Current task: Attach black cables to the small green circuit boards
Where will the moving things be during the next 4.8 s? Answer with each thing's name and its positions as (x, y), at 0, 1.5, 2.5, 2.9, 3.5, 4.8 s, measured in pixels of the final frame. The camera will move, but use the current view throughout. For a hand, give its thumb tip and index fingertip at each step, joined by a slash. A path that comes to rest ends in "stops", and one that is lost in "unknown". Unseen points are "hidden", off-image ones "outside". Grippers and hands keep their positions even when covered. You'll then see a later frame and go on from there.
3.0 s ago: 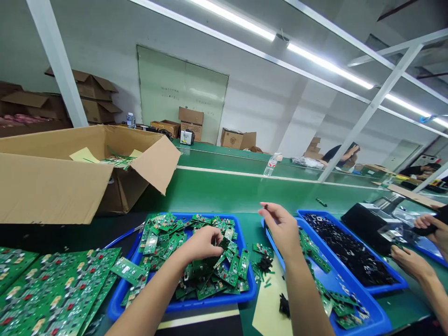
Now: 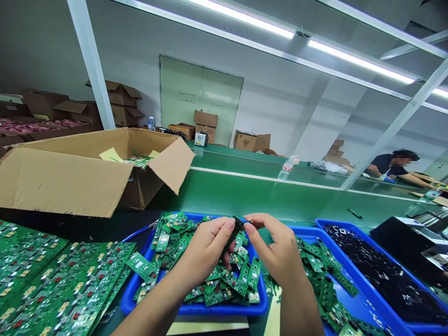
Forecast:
small green circuit board: (232, 233) (242, 221) (239, 228) (236, 244) (235, 251) (240, 230)
black cable strip: (242, 221) (250, 216) (245, 230) (253, 214) (253, 229) (250, 239)
left hand: (242, 221)/(232, 247) (234, 234)/(247, 213) (242, 240)/(244, 225) (241, 239)/(247, 244) (242, 247)/(244, 266) (231, 229)/(240, 222)
right hand: (247, 226)/(245, 220) (251, 234)/(244, 233) (244, 228)/(244, 243) (260, 216)/(260, 202) (258, 227)/(245, 225) (259, 228)/(247, 243)

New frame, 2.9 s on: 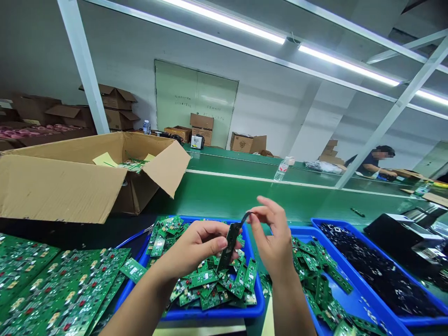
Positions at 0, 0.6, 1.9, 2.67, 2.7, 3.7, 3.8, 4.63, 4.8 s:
small green circuit board: (229, 246) (228, 253) (233, 232) (231, 231) (232, 232) (236, 242) (236, 239) (236, 235) (236, 234)
black cable strip: (246, 217) (246, 231) (243, 240) (246, 243) (246, 246) (251, 241) (252, 240) (245, 236) (243, 235)
left hand: (233, 241)/(240, 246) (234, 249)/(238, 268) (225, 231)/(232, 224) (219, 236)/(230, 231) (219, 239)/(231, 233) (226, 244)/(229, 245) (224, 242)/(230, 245) (232, 241)/(239, 232) (232, 242)/(239, 232)
right hand: (253, 218)/(254, 204) (251, 229)/(237, 227) (251, 230)/(240, 245) (244, 245)/(246, 264) (244, 248)/(246, 268) (255, 242)/(259, 261) (256, 242)/(259, 262) (245, 249)/(249, 270) (239, 253)/(241, 274)

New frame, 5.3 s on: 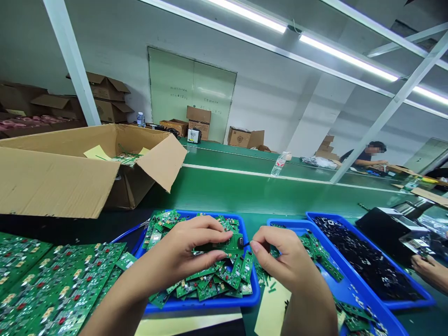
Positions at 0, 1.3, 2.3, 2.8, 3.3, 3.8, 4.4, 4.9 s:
small green circuit board: (227, 244) (218, 226) (219, 221) (218, 229) (216, 232) (224, 230) (222, 237) (230, 242)
black cable strip: (245, 244) (248, 216) (227, 230) (226, 246) (230, 247) (233, 251) (238, 257) (233, 244)
left hand: (224, 254)/(239, 243) (223, 235)/(231, 225) (224, 231)/(229, 197) (220, 233)/(232, 215) (220, 234)/(225, 229) (219, 232)/(226, 223) (230, 243)/(230, 229) (235, 258)/(233, 245)
right hand: (252, 245)/(257, 262) (253, 224)/(241, 218) (225, 270)/(226, 229) (230, 283)/(223, 236) (235, 241)/(228, 253) (228, 239)/(234, 256) (228, 249)/(235, 256) (230, 257)/(243, 262)

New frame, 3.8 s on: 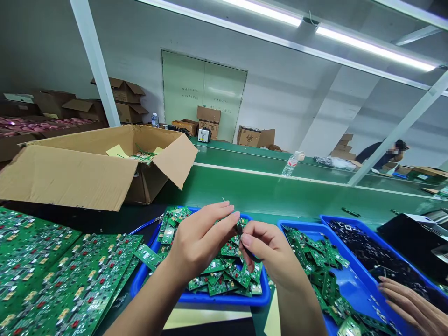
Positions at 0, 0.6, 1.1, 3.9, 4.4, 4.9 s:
small green circuit board: (236, 227) (234, 233) (242, 239) hidden hidden hidden
left hand: (231, 229)/(238, 220) (243, 240)/(242, 227) (247, 255)/(245, 242) unknown
right hand: (240, 236)/(245, 253) (241, 245)/(247, 253) (242, 254)/(254, 259) (287, 262)/(287, 265) (287, 263)/(295, 263) (275, 275)/(274, 274)

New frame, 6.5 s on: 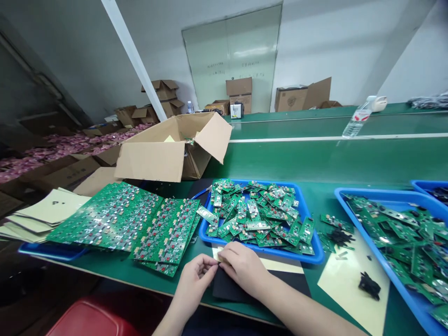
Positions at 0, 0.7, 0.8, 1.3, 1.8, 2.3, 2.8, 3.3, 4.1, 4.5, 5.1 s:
black sheet with yellow backing: (262, 282) (266, 281) (264, 279) (257, 280) (236, 285) (256, 267) (260, 243) stops
black cable strip: hidden hidden hidden (237, 252) outside (365, 205) (338, 194) (328, 194) (314, 194) (293, 172) (287, 171)
small green circuit board: hidden hidden hidden hidden hidden hidden hidden (290, 179) (273, 185) (276, 186) (275, 188)
left hand: (216, 264)/(217, 267) (218, 264)/(214, 259) (217, 262)/(212, 256) (221, 268)/(220, 265) (200, 277)/(207, 281) (221, 240)/(220, 234) (278, 210)/(275, 212) (289, 179)/(285, 182) (285, 169)/(282, 178) (286, 174)/(293, 173) (286, 174)/(301, 180)
right hand: (222, 263)/(217, 260) (219, 263)/(222, 268) (219, 263)/(221, 269) (234, 257)/(233, 261) outside (385, 159)/(416, 151) (336, 161)/(344, 157) (314, 166)/(322, 157) (310, 165)/(305, 155) (298, 181)/(305, 140) (293, 182)/(286, 147)

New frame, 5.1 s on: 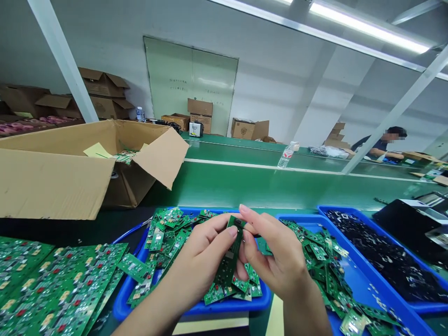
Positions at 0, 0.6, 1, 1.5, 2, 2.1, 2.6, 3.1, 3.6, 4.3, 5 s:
black cable strip: (244, 225) (263, 235) (245, 222) (274, 239) (247, 205) (259, 212) (262, 239) (245, 246) (238, 276) (278, 300) (265, 264)
small green circuit board: (230, 250) (232, 247) (226, 242) (259, 255) (226, 225) (236, 226) (229, 223) (203, 203) (229, 224) (233, 234) (228, 236)
left hand: (242, 228)/(256, 233) (243, 224)/(256, 228) (233, 218)/(245, 213) (263, 258)/(258, 289) (224, 232)/(241, 211) (224, 231)/(243, 218) (226, 226)/(241, 208) (201, 208)/(213, 191) (217, 223)/(235, 213) (229, 240)/(249, 220) (232, 224)/(238, 241)
right hand: (248, 237)/(243, 207) (246, 234)/(253, 192) (257, 232)/(249, 227) (280, 220)/(274, 210) (325, 200)/(314, 196) (293, 200)/(280, 192) (252, 234)/(242, 231) (295, 251)/(273, 219) (234, 244)/(231, 258) (235, 245)/(244, 259) (251, 218)/(245, 220)

